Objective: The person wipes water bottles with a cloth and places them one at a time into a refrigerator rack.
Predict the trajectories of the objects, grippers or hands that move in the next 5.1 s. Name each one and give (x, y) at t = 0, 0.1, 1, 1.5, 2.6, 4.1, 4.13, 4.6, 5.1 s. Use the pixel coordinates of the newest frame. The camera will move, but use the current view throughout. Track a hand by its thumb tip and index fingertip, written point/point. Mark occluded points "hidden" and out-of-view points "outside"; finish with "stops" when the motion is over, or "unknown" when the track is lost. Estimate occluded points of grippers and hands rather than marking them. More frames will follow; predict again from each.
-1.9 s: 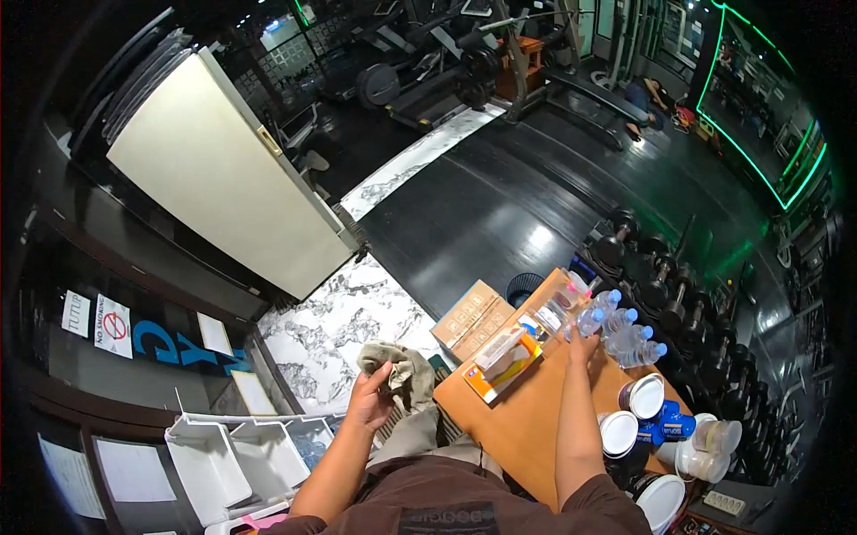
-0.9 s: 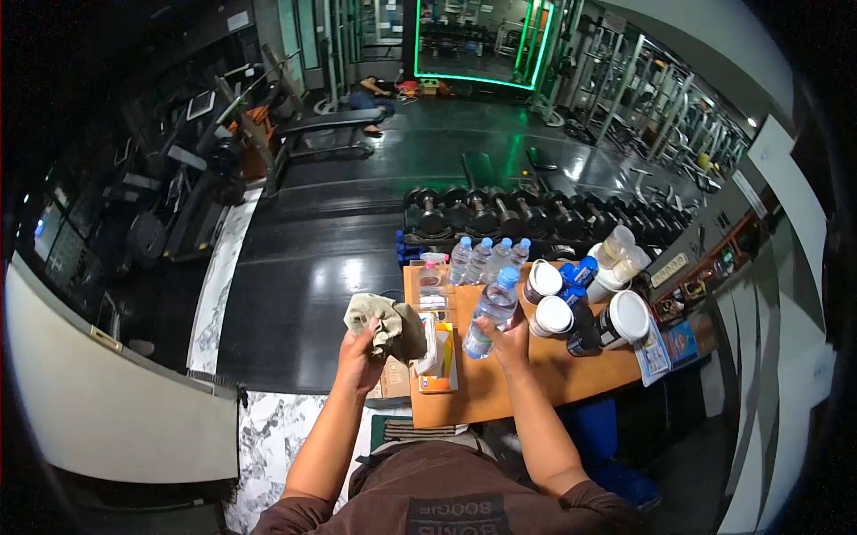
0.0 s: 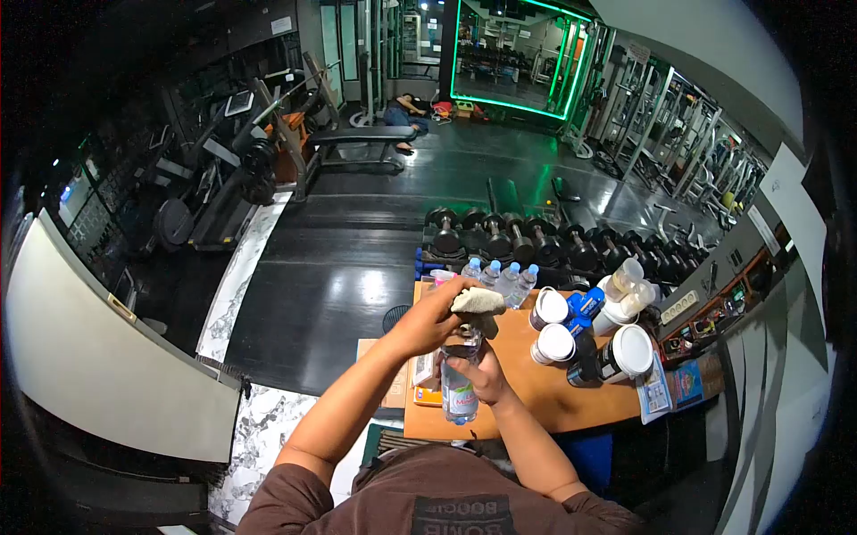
beige cloth: (477, 306) (477, 292) (468, 281) (469, 288) (472, 308) (486, 351) (484, 350) (480, 323) (462, 309)
clear water bottle with blue cap: (461, 372) (462, 368) (474, 366) (478, 368) (474, 375) (478, 344) (478, 344) (475, 352) (475, 352)
left hand: (459, 318)/(485, 291) (458, 303)/(473, 273) (474, 290)/(469, 264) (470, 297)/(464, 273) (465, 327)/(468, 288) (477, 366)/(490, 344) (476, 363)/(487, 339) (470, 347)/(486, 318) (457, 333)/(474, 301)
right hand: (449, 360)/(446, 343) (452, 353)/(450, 336) (467, 358)/(461, 336) (466, 357)/(463, 330) (484, 336)/(467, 319) (506, 320)/(476, 310) stops

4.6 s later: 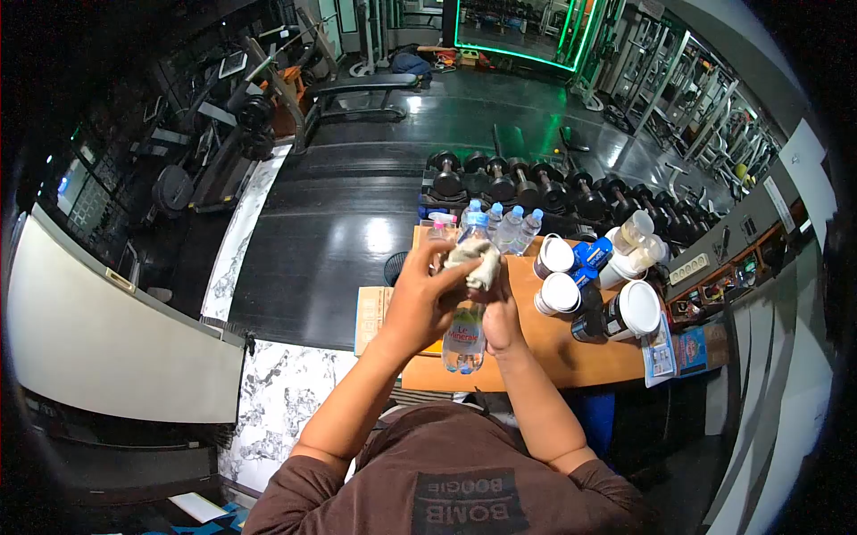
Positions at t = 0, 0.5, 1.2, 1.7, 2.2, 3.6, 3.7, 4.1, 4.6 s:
beige cloth: (473, 263) (451, 247) (469, 282) (483, 312) (479, 281) (459, 335) (455, 298) (467, 341) (464, 281)
clear water bottle with blue cap: (469, 297) (469, 297) (480, 297) (489, 283) (473, 293) (484, 279) (481, 280) (485, 279) (470, 287)
left hand: (462, 291)/(479, 258) (447, 274)/(464, 238) (452, 305)/(479, 271) (460, 335)/(487, 315) (458, 304)/(486, 274) (429, 349)/(465, 337) (431, 319)/(466, 299) (448, 351)/(474, 342) (447, 310)/(474, 281)
right hand: (498, 264)/(480, 246) (499, 262)/(475, 246) (516, 263)/(489, 249) (521, 252)/(492, 245) (507, 257)/(478, 246) (512, 248)/(487, 241) (512, 245)/(487, 242) (515, 245)/(492, 240) (502, 251)/(479, 238)

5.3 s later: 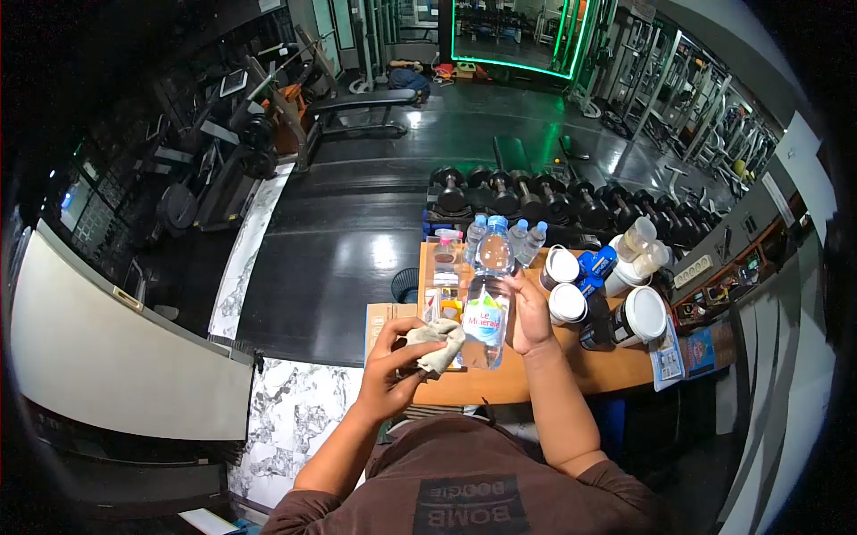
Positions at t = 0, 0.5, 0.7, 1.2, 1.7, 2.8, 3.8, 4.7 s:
beige cloth: (437, 344) (415, 317) (424, 290) (480, 243) (495, 287) (498, 341) (483, 355) (460, 350)
clear water bottle with blue cap: (489, 296) (499, 309) (489, 314) (479, 325) (494, 308) (504, 304) stops
left hand: (424, 367)/(445, 343) (409, 327)/(408, 298) (417, 297)/(419, 269) (468, 263)/(486, 239) (473, 312)/(496, 286) (470, 358)/(502, 346) (453, 367)/(485, 355) (427, 371)/(460, 348)
right hand: (510, 269)/(484, 257) (523, 273)/(487, 274) (514, 281)/(474, 285) (502, 284)/(486, 259) (522, 275)/(513, 245) (527, 274)/(524, 246) (527, 269)/(523, 239) (527, 281)/(523, 240)

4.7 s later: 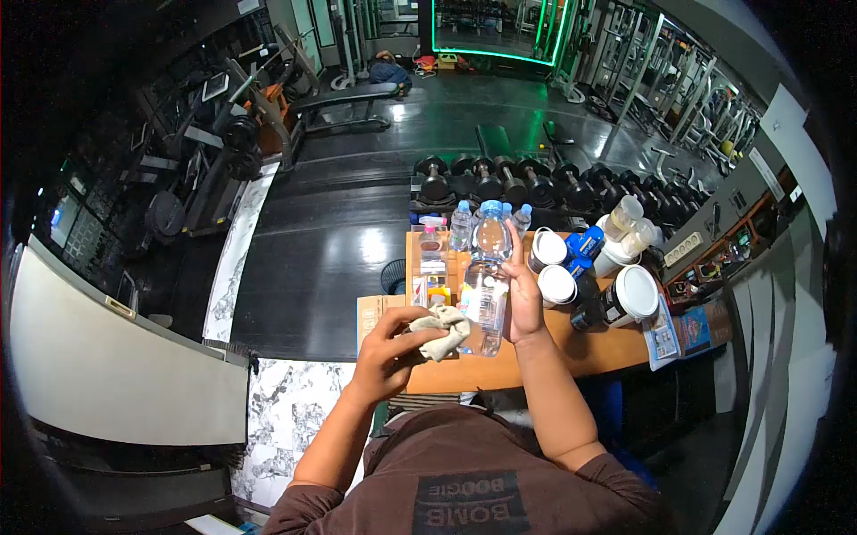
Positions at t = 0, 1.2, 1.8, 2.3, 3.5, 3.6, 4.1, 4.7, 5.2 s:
beige cloth: (443, 332) (467, 235) (454, 226) (471, 281) (472, 289) (472, 307) (472, 273) (460, 302) (466, 344)
clear water bottle with blue cap: (486, 281) (467, 308) (465, 299) (468, 282) (465, 284) (470, 282) (470, 292) (479, 284) (483, 283)
left hand: (411, 355)/(442, 329) (447, 253)/(466, 234) (441, 249)/(457, 225) (444, 301)/(472, 278) (449, 305)/(468, 289) (451, 329)/(476, 314) (454, 288)/(475, 267) (437, 323)/(462, 299) (435, 360)/(467, 339)
right hand: (507, 259)/(503, 219) (485, 278)/(465, 254) (484, 266)/(475, 231) (493, 252)/(486, 222) (491, 260)/(481, 228) (484, 264)/(482, 231) (493, 264)/(488, 233) (496, 264)/(489, 232) (503, 262)/(498, 235)

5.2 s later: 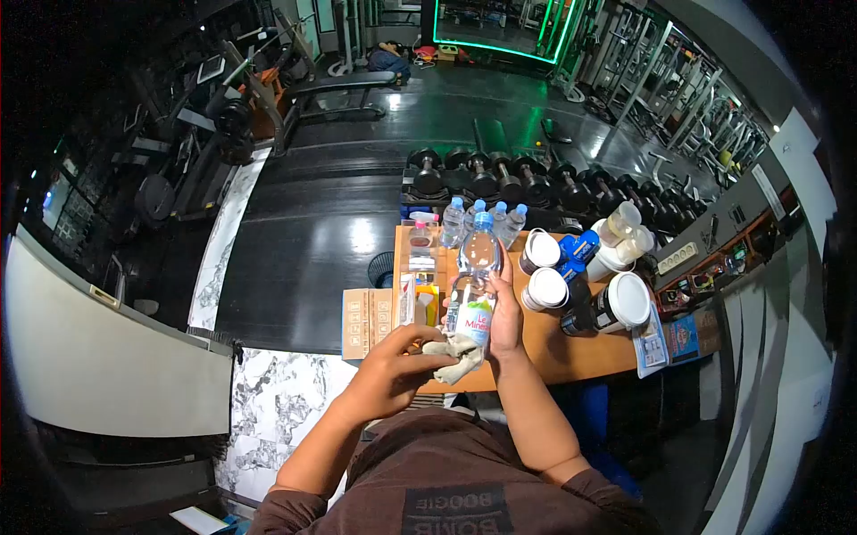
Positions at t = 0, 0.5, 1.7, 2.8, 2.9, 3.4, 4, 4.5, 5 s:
beige cloth: (455, 357) (425, 340) (471, 245) (483, 315) (486, 344) (479, 319) (475, 306) (468, 316) (469, 356)
clear water bottle with blue cap: (475, 290) (489, 290) (463, 322) (475, 294) (477, 295) (477, 292) (473, 295) (479, 292) (483, 285)
left hand: (421, 371)/(456, 353) (410, 361)/(429, 336) (452, 267)/(471, 247) (456, 348)/(490, 331) (456, 360)/(493, 346) (449, 343)/(486, 328) (444, 334)/(479, 319) (444, 332)/(470, 313) (444, 377)/(474, 357)
right hand: (498, 269)/(493, 240) (517, 264)/(477, 266) (484, 288)/(449, 290) (498, 273)/(459, 277) (508, 270)/(464, 271) (498, 274)/(470, 268) (496, 276)/(468, 270) (501, 269)/(467, 263) (510, 260)/(471, 272)

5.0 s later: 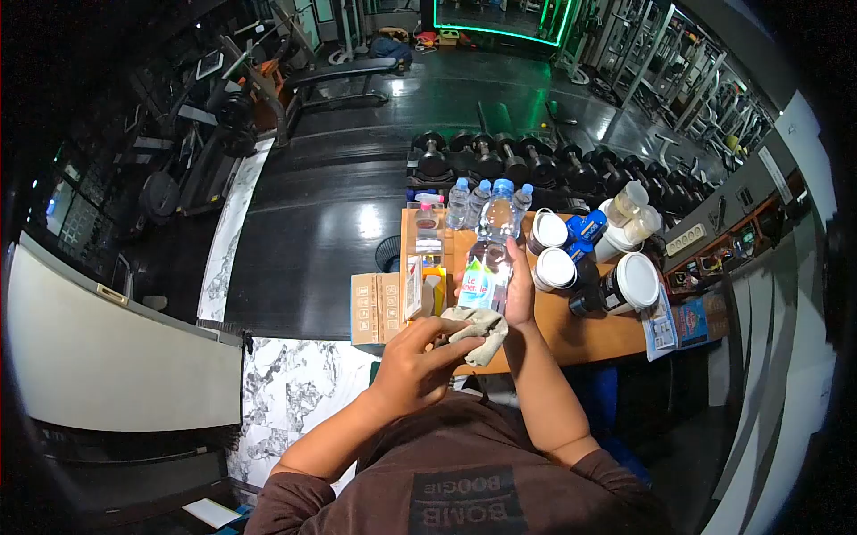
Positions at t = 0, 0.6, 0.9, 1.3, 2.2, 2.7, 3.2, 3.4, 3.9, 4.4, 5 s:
beige cloth: (475, 333) (420, 287) (417, 255) (448, 205) (460, 201) (490, 264) (492, 268) (494, 309) (496, 278) (473, 293) (478, 314)
clear water bottle with blue cap: (489, 262) (482, 269) (478, 278) (458, 300) (465, 293) (481, 278) (481, 280) (495, 267) (486, 271) (495, 269) (486, 263)
left hand: (450, 356)/(480, 334) (413, 303)/(417, 271) (413, 277)/(414, 245) (439, 231)/(450, 199) (449, 230)/(464, 199) (465, 293)/(490, 268) (469, 294)/(496, 272) (470, 334)/(501, 328) (469, 296)/(498, 280) (435, 315)/(469, 291) (448, 330)/(478, 315)
right hand: (515, 237)/(476, 249) (507, 245)/(475, 242) (506, 255)/(467, 260) (484, 266)/(462, 241) (484, 263)/(470, 233) (517, 254)/(484, 239) (513, 260)/(483, 244) (511, 247)/(492, 230) (510, 251)/(498, 224) (515, 246)/(490, 241) (510, 233)/(479, 233)

